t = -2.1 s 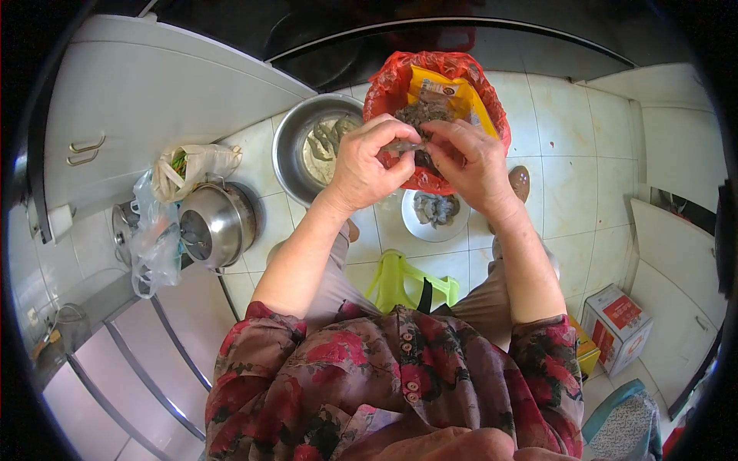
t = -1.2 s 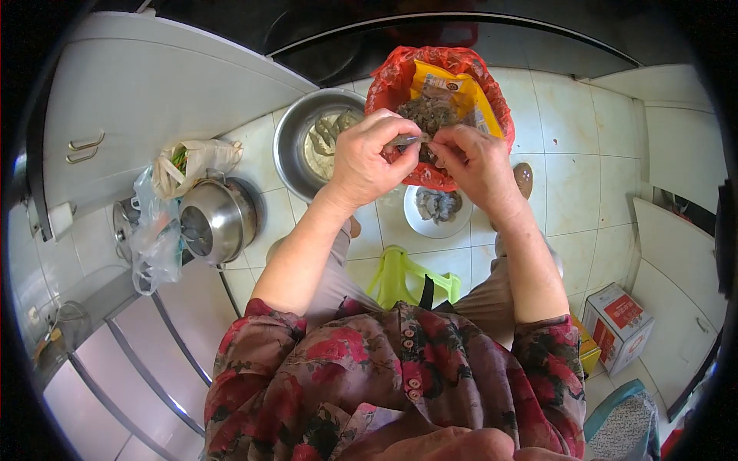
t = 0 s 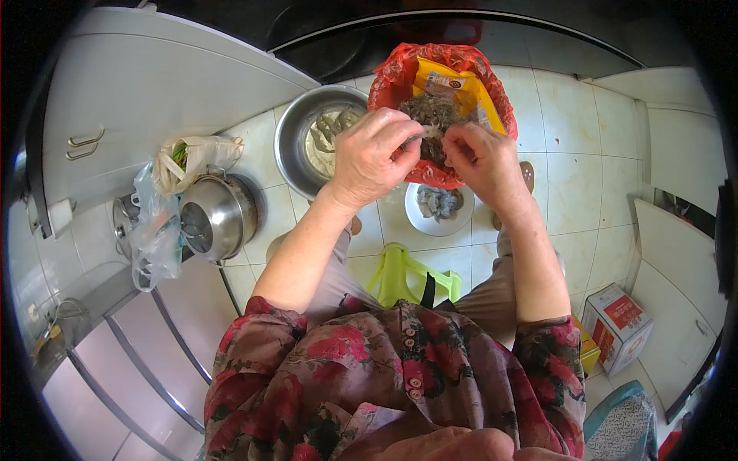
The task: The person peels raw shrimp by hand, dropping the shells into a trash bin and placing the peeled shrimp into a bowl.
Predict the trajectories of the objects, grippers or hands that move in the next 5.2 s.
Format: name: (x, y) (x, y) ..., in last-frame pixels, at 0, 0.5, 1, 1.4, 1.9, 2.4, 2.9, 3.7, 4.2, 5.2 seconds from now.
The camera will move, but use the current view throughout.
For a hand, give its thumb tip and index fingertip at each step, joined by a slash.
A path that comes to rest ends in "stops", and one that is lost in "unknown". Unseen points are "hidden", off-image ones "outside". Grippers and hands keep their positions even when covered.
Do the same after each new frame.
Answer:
raw grey shrimp: (417, 136) (415, 132) (422, 128) (425, 131) (424, 129) (418, 126) (416, 126) (412, 139) (419, 132) (404, 160)
right hand: (449, 146)/(450, 140) (445, 138)/(445, 131) (445, 125)/(441, 123) (441, 130)/(442, 124) (447, 126)/(446, 124) (452, 123)/(451, 121) (444, 130)/(442, 119) (437, 139)/(439, 127) (434, 140)/(433, 127) (458, 126)/(457, 117)

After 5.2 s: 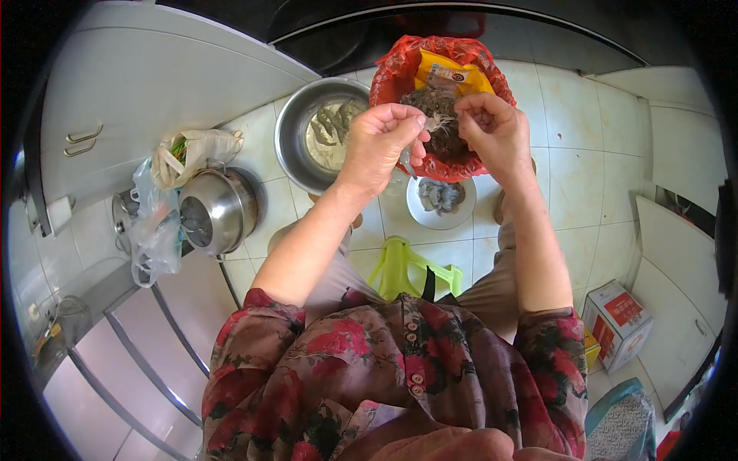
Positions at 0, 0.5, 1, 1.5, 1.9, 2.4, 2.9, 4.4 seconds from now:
raw grey shrimp: (407, 152) (454, 136) (448, 131) (453, 137) (421, 134) (452, 128) (411, 124) (440, 139)
left hand: (421, 119)/(424, 117) (455, 129)/(454, 126) (448, 118)/(449, 125) (454, 126)/(453, 133) (424, 105)/(436, 104) (450, 119)/(461, 111) (408, 94)/(414, 92) (437, 133)/(441, 145)
right hand: (462, 118)/(461, 110) (455, 132)/(452, 132) (467, 131)/(468, 113) (465, 137)/(468, 124) (475, 128)/(475, 115) (454, 141)/(453, 132) (460, 127)/(460, 119) (444, 149)/(454, 151)

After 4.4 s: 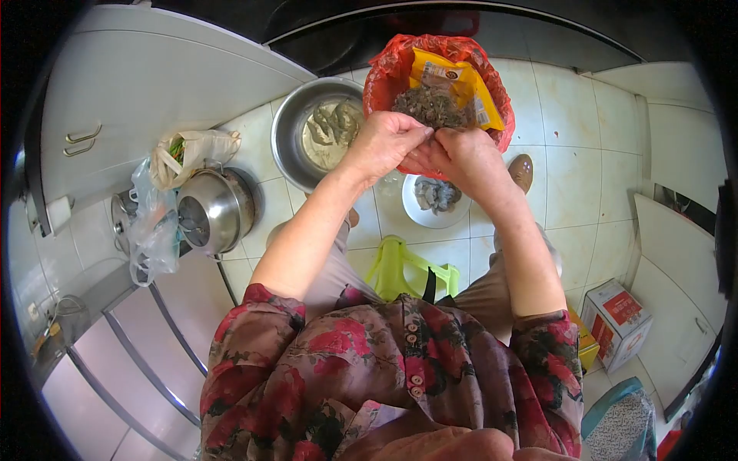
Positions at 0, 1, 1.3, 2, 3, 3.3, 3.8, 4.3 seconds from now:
raw grey shrimp: (431, 136) (425, 135) (424, 144) (431, 150) (422, 128) (418, 127) (419, 124) (409, 118)
left hand: (428, 130)/(432, 142) (425, 133)/(428, 146) (425, 140)/(426, 160) (435, 152)/(434, 162) (422, 140)/(433, 123) (422, 133)/(430, 121) (425, 131)/(432, 117) (419, 124)/(423, 115)
right hand: (435, 146)/(446, 148) (428, 149)/(435, 147) (428, 156)/(436, 158) (435, 162)/(439, 165) (448, 120)/(439, 127) (440, 119)/(436, 122) (449, 109)/(438, 113) (430, 118)/(426, 112)

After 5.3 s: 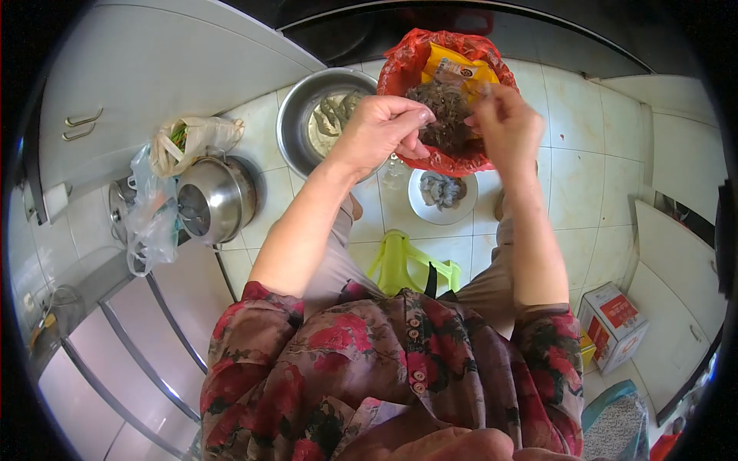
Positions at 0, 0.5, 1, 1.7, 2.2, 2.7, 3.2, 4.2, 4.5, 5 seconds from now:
raw grey shrimp: (423, 120) (406, 119) (405, 120) (442, 205) hidden hidden hidden hidden hidden hidden
raw grey shrimp: hidden hidden hidden hidden hidden hidden (311, 125) (440, 102) (454, 109) (444, 124)
left hand: (426, 113)/(433, 124) (413, 93)/(434, 99) (414, 96)/(439, 90) (448, 184)/(450, 170) (312, 125)/(318, 127) (333, 116)/(341, 103) (315, 127)/(314, 132) (417, 92)/(410, 92) (452, 103)/(456, 115) (452, 102)/(436, 117)
right hand: (476, 104)/(479, 94) (465, 106)/(444, 116) (470, 110)/(479, 88) (461, 132)/(463, 129) (445, 132)/(444, 116) (443, 126)/(440, 114) (423, 127)/(420, 115) (457, 122)/(460, 112) (467, 109)/(451, 112) (450, 140)/(455, 137)

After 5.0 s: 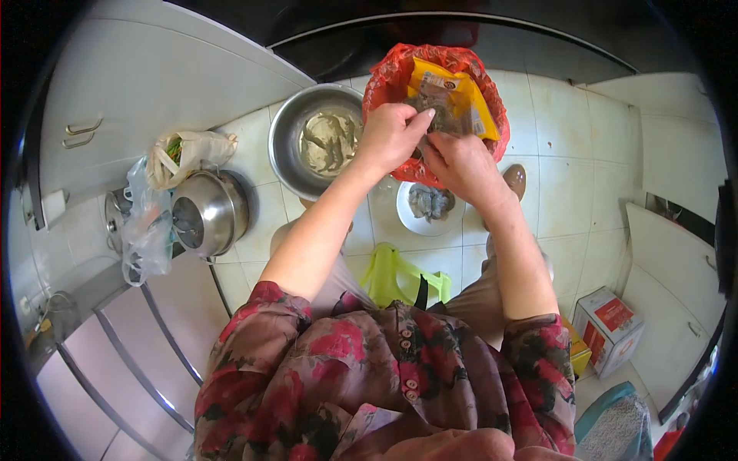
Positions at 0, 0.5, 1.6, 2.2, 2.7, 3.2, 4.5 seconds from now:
raw grey shrimp: (424, 136) (443, 143) (406, 123) (413, 146) (389, 121) (411, 126) (423, 130)
left hand: (431, 114)/(417, 129) (447, 118)/(435, 126) (417, 131)/(415, 117) (420, 157)/(424, 143) (399, 128)/(395, 117) (406, 107)/(407, 99) (416, 121)/(422, 126)
right hand: (431, 152)/(435, 149) (447, 138)/(448, 146) (436, 138)/(436, 121) (437, 150)/(434, 139) (455, 128)/(453, 114) (428, 134)/(425, 122) (442, 120)/(430, 128)

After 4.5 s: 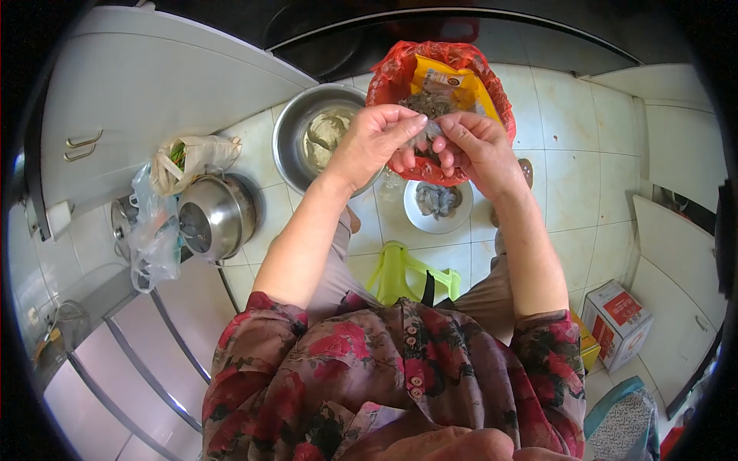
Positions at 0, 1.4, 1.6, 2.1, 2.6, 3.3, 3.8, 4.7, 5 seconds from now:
raw grey shrimp: (428, 131) (427, 154) (427, 154) (429, 143) (422, 157) (434, 151) (408, 115) (416, 134) (422, 137)
left hand: (421, 122)/(426, 126) (429, 155)/(436, 159) (427, 149)/(438, 148) (424, 145)/(443, 119) (416, 165)/(444, 129) (424, 154)/(431, 139) (406, 122)/(410, 104) (417, 141)/(426, 132) (421, 143)/(430, 134)
right hand: (447, 120)/(435, 128) (433, 159)/(438, 160) (435, 156)/(442, 156) (445, 144)/(444, 149) (439, 159)/(442, 167) (448, 139)/(446, 144) (451, 120)/(452, 112) (430, 143)/(438, 145) (437, 142)/(440, 137)

